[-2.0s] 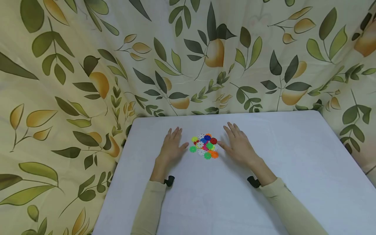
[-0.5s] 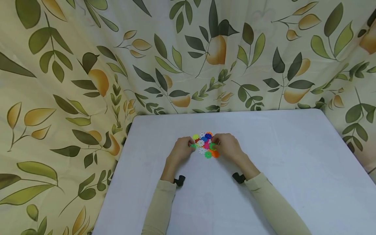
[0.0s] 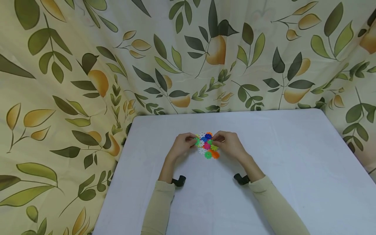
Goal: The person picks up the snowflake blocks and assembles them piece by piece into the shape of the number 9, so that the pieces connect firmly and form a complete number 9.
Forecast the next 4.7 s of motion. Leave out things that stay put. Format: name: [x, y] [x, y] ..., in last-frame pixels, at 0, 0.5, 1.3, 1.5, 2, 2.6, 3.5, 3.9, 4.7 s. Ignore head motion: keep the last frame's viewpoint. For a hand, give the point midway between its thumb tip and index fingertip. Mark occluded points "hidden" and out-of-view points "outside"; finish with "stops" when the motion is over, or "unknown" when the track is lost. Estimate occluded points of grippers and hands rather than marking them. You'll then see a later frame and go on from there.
light green snowflake block: [210, 142] [206, 139] [205, 139] [205, 140] [204, 139] [201, 137] [203, 138] [204, 139] [206, 141]
yellow snowflake block: [214, 148] [214, 148] [214, 148] [214, 148] [214, 148] [214, 146] [213, 143] [211, 136] [210, 139]

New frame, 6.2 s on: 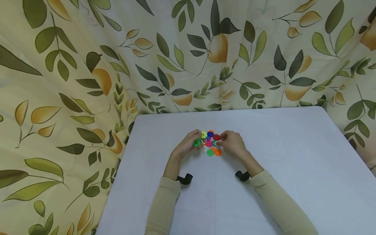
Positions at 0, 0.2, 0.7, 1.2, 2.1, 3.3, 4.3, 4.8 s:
white snowflake block: [218, 144] [217, 143] [214, 140] [210, 132] [209, 132] [206, 133] hidden hidden
right hand: [225, 140] [225, 143] [222, 140] [217, 132] [218, 132] [220, 134] [222, 138] [221, 131]

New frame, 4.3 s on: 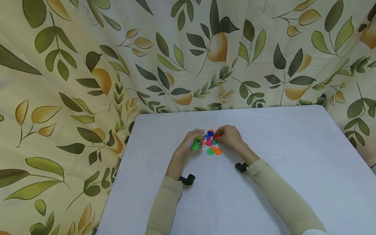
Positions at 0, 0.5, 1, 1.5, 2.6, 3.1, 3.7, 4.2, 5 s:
light green snowflake block: [195, 146] [196, 147] [196, 148] [197, 149] [196, 150] [195, 150] [197, 153] stops
red snowflake block: [216, 136] [213, 132] [210, 133] [209, 135] [206, 133] [204, 132] [203, 134] stops
dark red snowflake block: hidden hidden hidden hidden [216, 137] [216, 137] [210, 131] [208, 133] [206, 134]
right hand: [222, 137] [221, 130] [218, 130] [218, 133] [222, 136] [223, 136] [219, 132] [217, 133] [215, 134]

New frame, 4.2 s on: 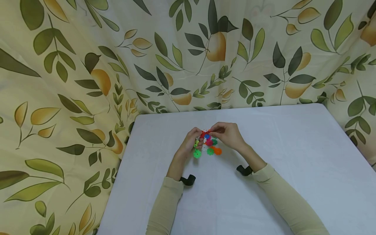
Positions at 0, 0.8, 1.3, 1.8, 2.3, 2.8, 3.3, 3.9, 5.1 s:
light green snowflake block: [197, 154] [198, 155] [197, 154] [199, 155] [199, 156] [198, 157] [198, 158] [197, 160] [203, 160]
light green snowflake block: [197, 149] hidden hidden [196, 151] [196, 152] [196, 153] [196, 153] [196, 155] [199, 157]
yellow snowflake block: [197, 143] [197, 144] [195, 144] [195, 146] [194, 147] [194, 147] [194, 149] [194, 150] [194, 153]
red snowflake block: [203, 135] [203, 136] [199, 139] [198, 136] [196, 138] [197, 139] [198, 140] [198, 143] [194, 141]
dark red snowflake block: [207, 133] [206, 134] [204, 134] [202, 133] [201, 134] [201, 136] [201, 138] hidden [197, 138]
teal green snowflake block: hidden hidden hidden [216, 135] [214, 132] [209, 132] [208, 134] [208, 135] [200, 132]
right hand: [217, 133] [215, 134] [220, 132] [222, 135] [222, 131] [219, 129] [217, 132] [217, 133] [214, 143]

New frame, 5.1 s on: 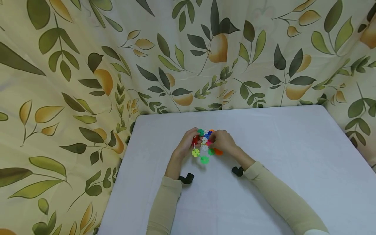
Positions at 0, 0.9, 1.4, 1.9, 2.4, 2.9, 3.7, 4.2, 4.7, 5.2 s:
teal green snowflake block: [201, 132] [201, 133] [201, 133] [200, 133] [202, 135] [203, 136] [197, 133] [196, 137] stops
pink snowflake block: [210, 142] [210, 137] [207, 131] [206, 131] [208, 134] [208, 135] [203, 134] stops
orange snowflake block: [219, 152] [219, 152] [219, 152] [219, 152] [219, 152] [219, 152] [219, 152] [220, 153] [218, 149] [213, 132]
right hand: [215, 144] [217, 137] [215, 132] [214, 131] [215, 133] [215, 134] [221, 139] [226, 153] [225, 146] [221, 130]

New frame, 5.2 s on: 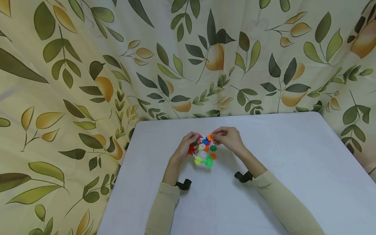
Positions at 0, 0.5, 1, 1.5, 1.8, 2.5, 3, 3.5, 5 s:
light green snowflake block: [209, 163] [209, 165] [210, 165] [210, 166] [209, 169] [212, 164] [211, 167] [214, 163] [218, 166]
light green snowflake block: [203, 162] [204, 163] [205, 164] [205, 164] [203, 167] [207, 164] [205, 166] [209, 164] [212, 166]
yellow snowflake block: [199, 161] [199, 162] [199, 162] [200, 162] [199, 164] [201, 163] [200, 165] [203, 164] [206, 166]
white snowflake block: [194, 156] [195, 157] [196, 158] [196, 158] [196, 159] [197, 159] [195, 160] [197, 162] [201, 164]
red snowflake block: [191, 151] [192, 152] [193, 152] [194, 153] [194, 154] [194, 154] [192, 155] [193, 157] [197, 158]
orange snowflake block: [210, 138] [207, 135] [206, 135] [206, 136] [205, 138] [203, 136] [202, 137] [198, 137] [202, 138]
light green snowflake block: [209, 159] [209, 159] [209, 159] [209, 159] [209, 159] [209, 159] [209, 159] [209, 153] [206, 137]
right hand: [218, 135] [215, 132] [215, 133] [215, 134] [214, 135] [218, 147] [217, 160] [216, 153] [216, 138]

